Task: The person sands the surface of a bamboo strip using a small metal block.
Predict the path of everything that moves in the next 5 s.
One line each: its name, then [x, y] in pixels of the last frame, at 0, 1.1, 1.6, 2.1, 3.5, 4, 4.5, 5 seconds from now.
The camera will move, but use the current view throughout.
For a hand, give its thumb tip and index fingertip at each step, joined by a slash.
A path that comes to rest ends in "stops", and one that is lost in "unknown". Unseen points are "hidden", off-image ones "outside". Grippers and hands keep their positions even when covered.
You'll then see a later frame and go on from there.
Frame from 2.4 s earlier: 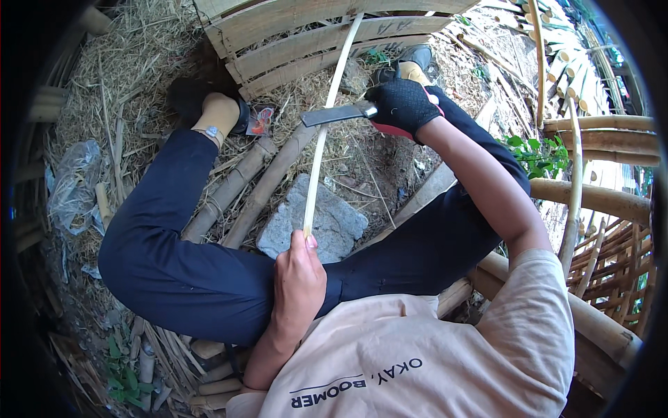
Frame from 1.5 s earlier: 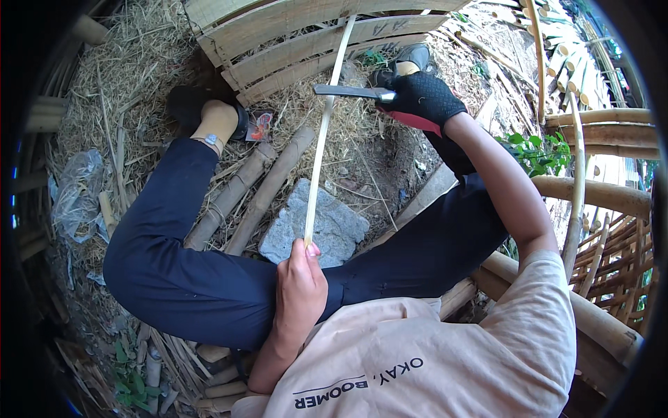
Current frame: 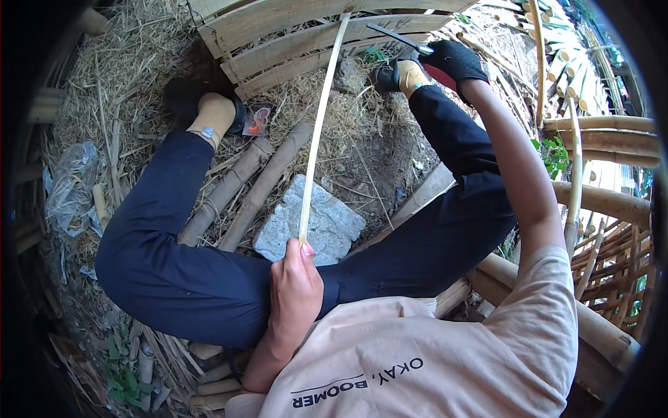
flat metal knife: [403, 40] [347, 106] [361, 104] [320, 187] [323, 187] [323, 185] [326, 181] [342, 129]
right hand: [424, 57]/[423, 51] [385, 109]/[385, 106] [387, 112]/[393, 103] [363, 173]/[363, 162] [356, 187]/[361, 176] [366, 170]/[355, 162] [364, 163]/[352, 151] [376, 134]/[378, 126]

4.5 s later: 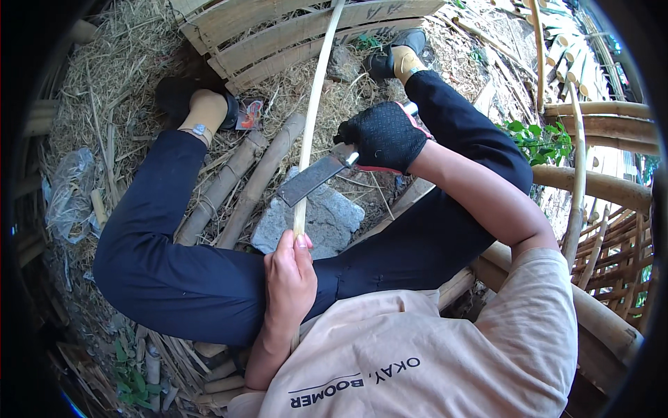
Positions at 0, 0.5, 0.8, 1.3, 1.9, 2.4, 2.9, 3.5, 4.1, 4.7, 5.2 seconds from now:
flat metal knife: [320, 172] [335, 118] [313, 192] [314, 173] [312, 183] [319, 145] [345, 93] [312, 189] [326, 138] [351, 74] [314, 166]
right hand: [359, 152]/[346, 141] [370, 121]/[372, 113] [351, 178]/[353, 167] [356, 157]/[352, 151] [350, 171]/[350, 161] [359, 142]/[358, 133] [371, 109]/[382, 102] [357, 173]/[354, 162] [359, 143]/[366, 134] [378, 92]/[384, 88] [347, 169]/[352, 159]

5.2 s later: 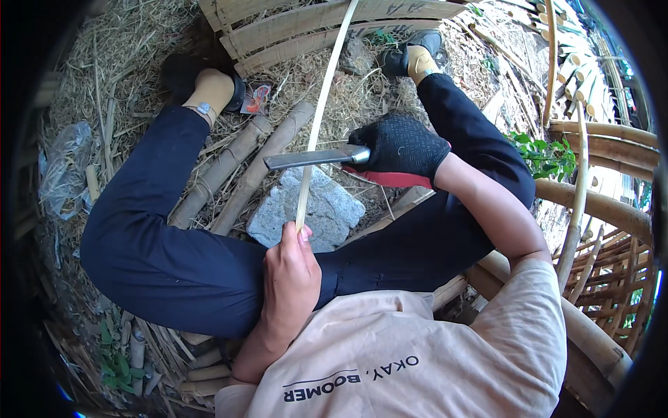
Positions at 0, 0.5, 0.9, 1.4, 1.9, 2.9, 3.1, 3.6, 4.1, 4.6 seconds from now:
long thin bamboo strip: [312, 146] [312, 141] [313, 148] [310, 144] [310, 146] [290, 138] [296, 143] [294, 144] [295, 161] [306, 153]
flat metal knife: [320, 157] [321, 150] [368, 70] [317, 159] [364, 66] [335, 91] [337, 101] [338, 101] [316, 151] [311, 177]
left hand: [304, 233]/[308, 232] [305, 237]/[306, 239] [304, 232]/[308, 235] [304, 229]/[301, 233] [303, 234]/[304, 233] [274, 166]/[298, 167] [284, 184]/[300, 182] [296, 226]/[300, 222] [291, 228]/[311, 238] [323, 209]/[318, 220]
right hand: [355, 163]/[360, 154] [368, 141]/[368, 135] [383, 94]/[397, 89] [367, 154]/[367, 144] [393, 83]/[401, 77] [380, 121]/[383, 97] [380, 131]/[381, 103] [377, 134]/[381, 108] [352, 177]/[359, 153] [345, 188]/[358, 173]

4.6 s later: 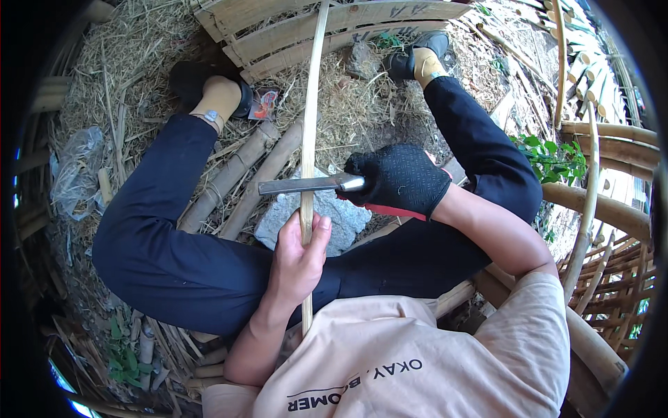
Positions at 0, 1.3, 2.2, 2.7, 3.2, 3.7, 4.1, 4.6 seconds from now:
long thin bamboo strip: [308, 161] [312, 159] [309, 162] [309, 176] [305, 160] stops
flat metal knife: [314, 184] [309, 186] [319, 182] [324, 160] [317, 184] [334, 141] [317, 191] [346, 104]
left hand: [325, 217]/[320, 227] [316, 216]/[318, 224] [312, 214]/[321, 234] [314, 217]/[317, 227] [311, 217]/[303, 209] [310, 220]/[304, 220] [310, 220]/[303, 209] [312, 224]/[309, 227]
right hand: [347, 195]/[360, 180] [348, 183]/[351, 172] [365, 163]/[362, 158] [365, 160]/[369, 151] [363, 170]/[358, 164] [367, 150]/[371, 140] [358, 180]/[357, 172] [378, 115]/[383, 111]

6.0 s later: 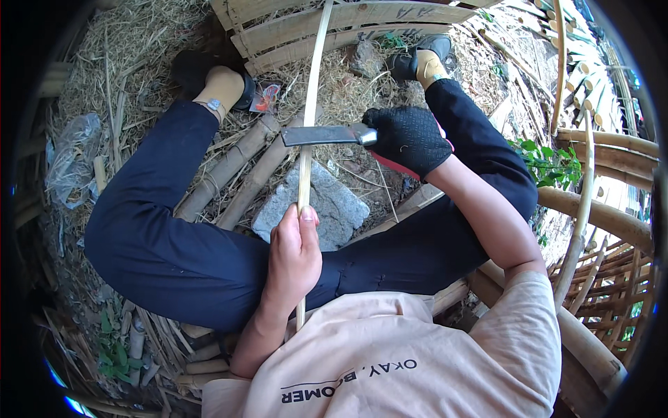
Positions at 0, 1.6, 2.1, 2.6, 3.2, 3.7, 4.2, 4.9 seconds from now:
long thin bamboo strip: [306, 155] [307, 153] [305, 152] [307, 144] [307, 148] [306, 168] [305, 165] [302, 153]
flat metal knife: [332, 135] [315, 186] [315, 181] [323, 157] [314, 165] [324, 152] [318, 149] [316, 179]
left hand: [308, 211]/[313, 224] [310, 212]/[312, 216] [307, 211]/[312, 219] [304, 207]/[316, 224] [308, 211]/[316, 229] [304, 210]/[314, 229] [308, 214]/[318, 232] [291, 211]/[311, 219]
right hand: [372, 138]/[375, 133] [358, 177]/[356, 170] [354, 168]/[356, 156] [354, 162]/[359, 155] [360, 159]/[357, 153] [359, 158]/[363, 149] [364, 153]/[360, 149] [354, 173]/[358, 165]

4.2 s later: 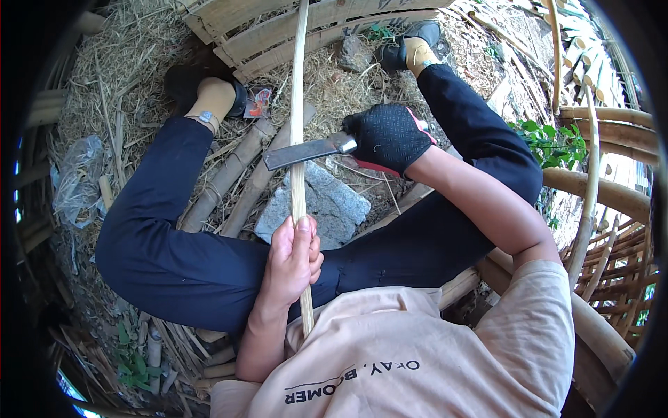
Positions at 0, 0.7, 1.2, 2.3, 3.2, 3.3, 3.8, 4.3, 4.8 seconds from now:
flat metal knife: [312, 149] [311, 179] [310, 192] [317, 178] [318, 172] [312, 194] [315, 151] [316, 177] [313, 177]
left hand: [303, 215]/[315, 232] [287, 213]/[307, 220] [292, 215]/[306, 240] [290, 215]/[302, 241] [295, 214]/[307, 238] [294, 214]/[306, 240] [296, 216]/[311, 238] stops
right hand: [358, 149]/[354, 145] [348, 171]/[352, 162] [359, 178]/[353, 170] [358, 158]/[351, 150] [362, 160]/[359, 154] [360, 164]/[355, 158] [356, 150]/[361, 140] [354, 194]/[360, 168] [356, 168]/[354, 164]

